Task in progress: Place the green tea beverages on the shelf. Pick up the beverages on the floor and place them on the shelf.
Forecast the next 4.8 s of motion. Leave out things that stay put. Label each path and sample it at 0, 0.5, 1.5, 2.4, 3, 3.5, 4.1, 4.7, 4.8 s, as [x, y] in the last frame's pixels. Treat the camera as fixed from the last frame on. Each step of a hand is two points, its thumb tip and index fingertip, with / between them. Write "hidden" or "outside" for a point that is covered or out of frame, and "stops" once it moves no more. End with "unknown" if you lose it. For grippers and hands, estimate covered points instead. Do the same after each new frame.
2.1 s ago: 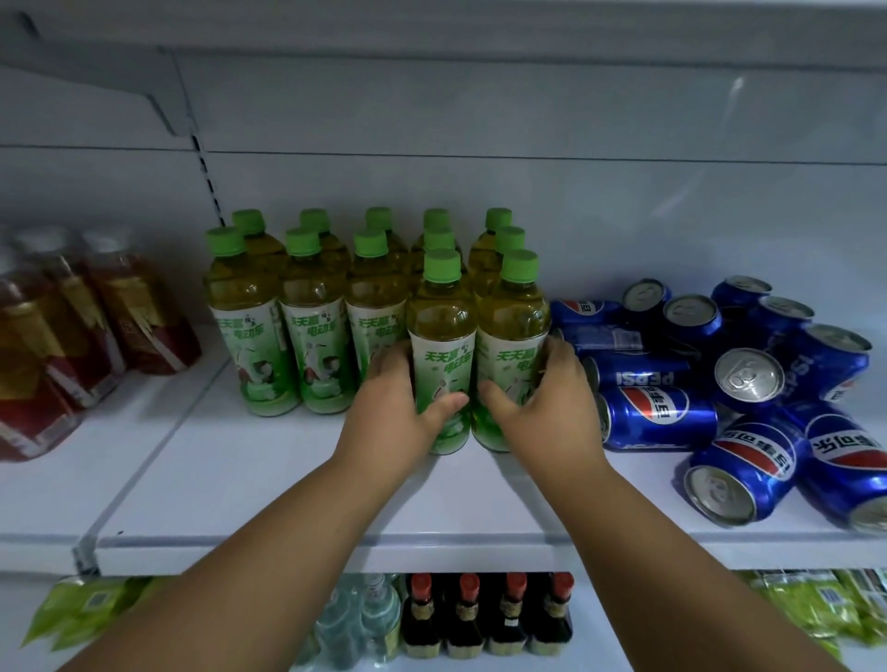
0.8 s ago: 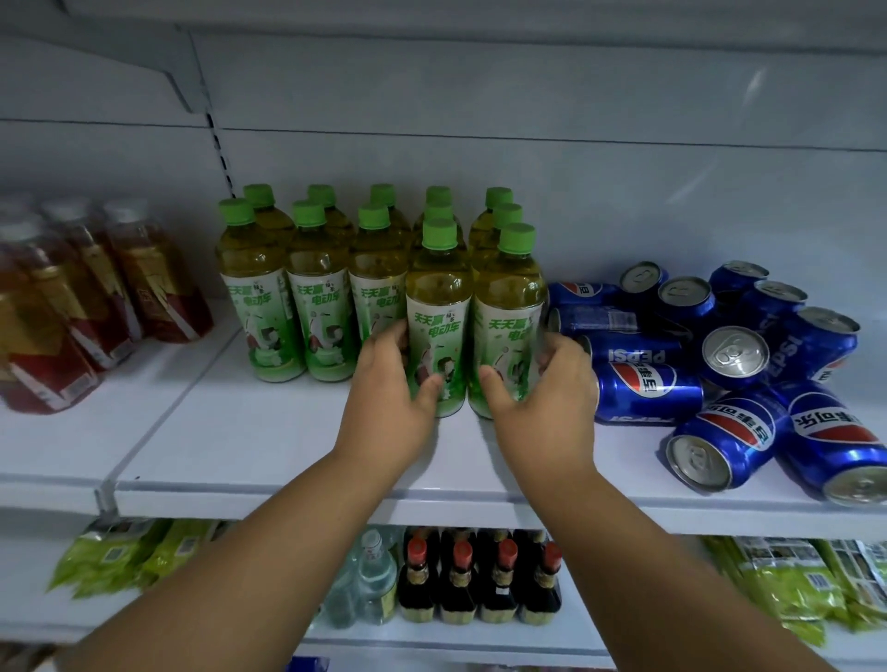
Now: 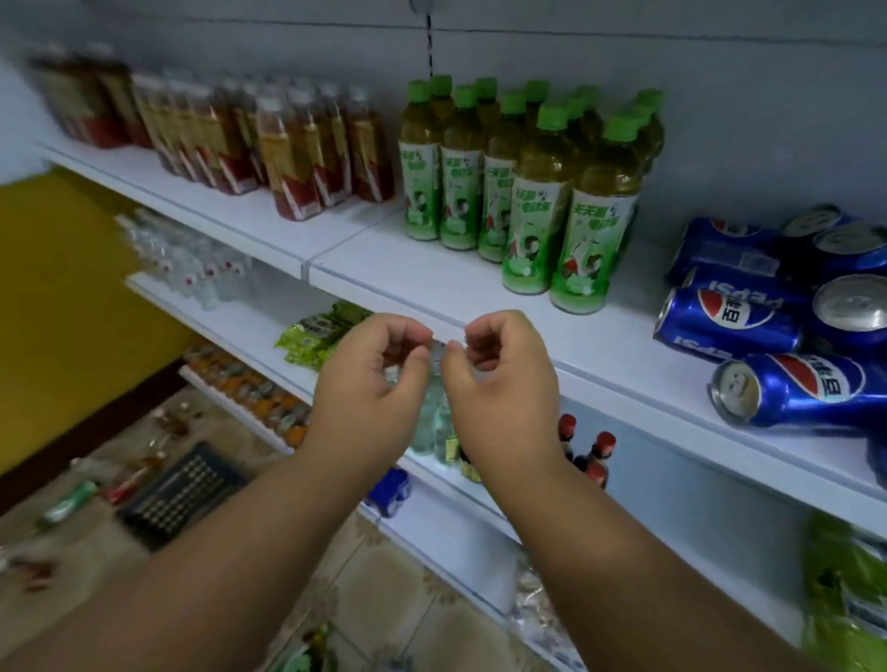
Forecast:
green tea bottle: hidden [311, 666] [311, 666] [311, 666] [295, 666] outside outside [160, 656] [139, 647]
green tea bottle: hidden [293, 663] [293, 663] [293, 663] [293, 663] [293, 663] [295, 666] [198, 628] [177, 615]
left hand: [422, 346]/[431, 339] [106, 425]/[105, 417] outside [224, 654]/[226, 651] outside/[280, 664] outside/[249, 670] [254, 652]/[249, 650] [147, 595]/[166, 637] [119, 581]/[145, 633]
right hand: [448, 342]/[464, 338] [144, 404]/[151, 402] outside [244, 670]/[252, 664] [283, 653]/[297, 647] [278, 645]/[284, 665] [281, 655]/[297, 659] [186, 600]/[189, 610] [160, 586]/[168, 596]

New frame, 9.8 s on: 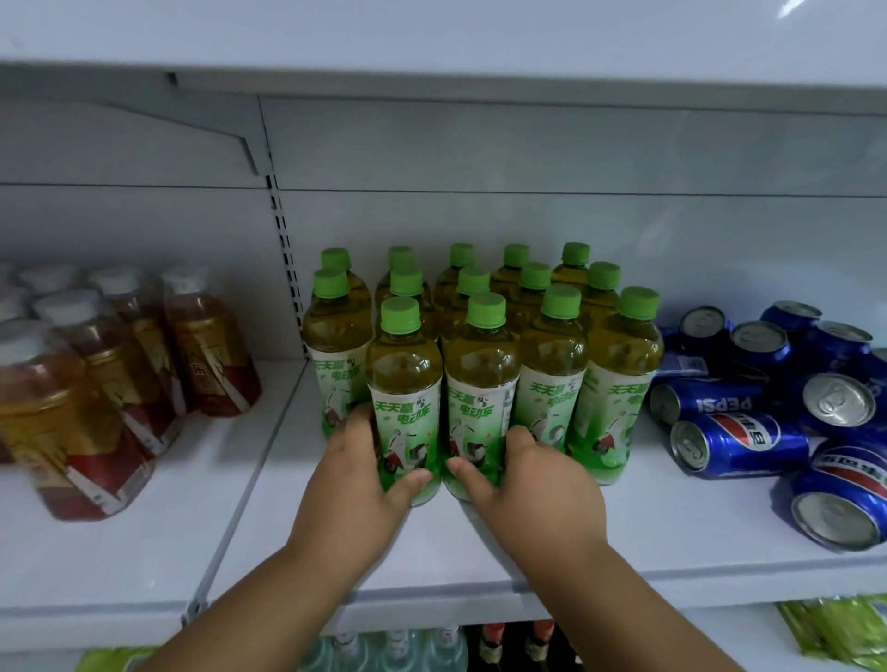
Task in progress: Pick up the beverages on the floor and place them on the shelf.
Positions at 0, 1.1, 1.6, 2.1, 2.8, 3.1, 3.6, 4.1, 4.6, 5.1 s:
left hand: [425, 473]/[393, 407] [426, 476]/[391, 406] [425, 472]/[392, 403] [375, 483]/[359, 469] unknown
right hand: [450, 456]/[505, 462] [451, 454]/[505, 461] [454, 451]/[507, 456] [428, 494]/[473, 528] outside unknown

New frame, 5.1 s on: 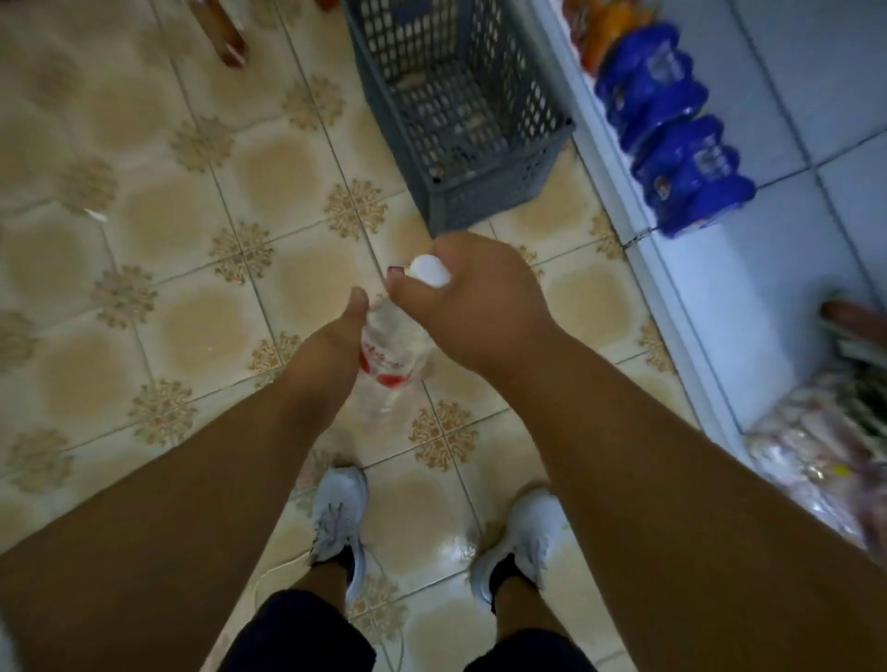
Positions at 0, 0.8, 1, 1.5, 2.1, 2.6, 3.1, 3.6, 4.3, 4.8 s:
clear water bottle with red and white label: [395, 339] hidden hidden hidden hidden hidden hidden hidden outside outside

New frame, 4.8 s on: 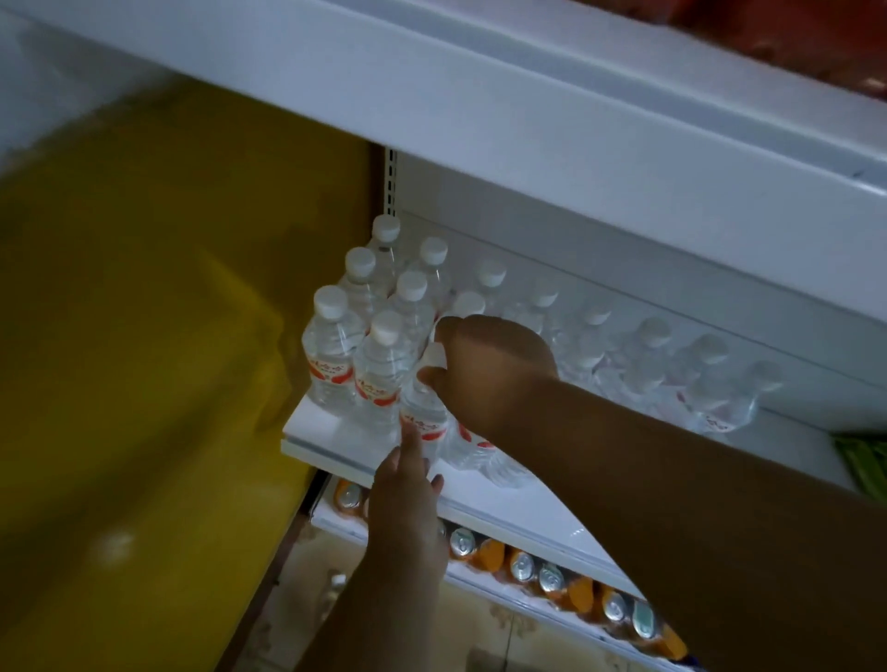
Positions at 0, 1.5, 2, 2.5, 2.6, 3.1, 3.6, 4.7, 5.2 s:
left hand: [407, 417]/[416, 433] [426, 404]/[436, 433] [418, 469]/[430, 454] outside outside outside outside outside outside
right hand: [420, 358]/[441, 341] [447, 308]/[470, 288] [507, 438]/[497, 448] outside outside outside outside outside outside

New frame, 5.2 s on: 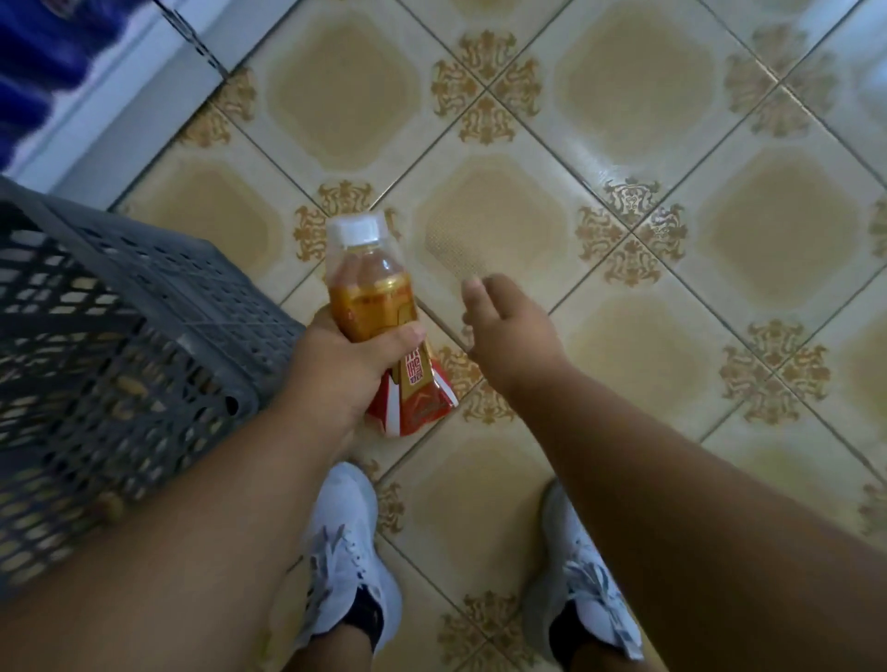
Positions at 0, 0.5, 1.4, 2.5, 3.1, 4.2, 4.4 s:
gold and red energy drink bottle: [385, 326] [343, 352] hidden hidden hidden hidden hidden
left hand: [429, 329]/[396, 311] [367, 339]/[346, 335] unknown
right hand: [460, 278]/[461, 293] [401, 370]/[426, 359] unknown

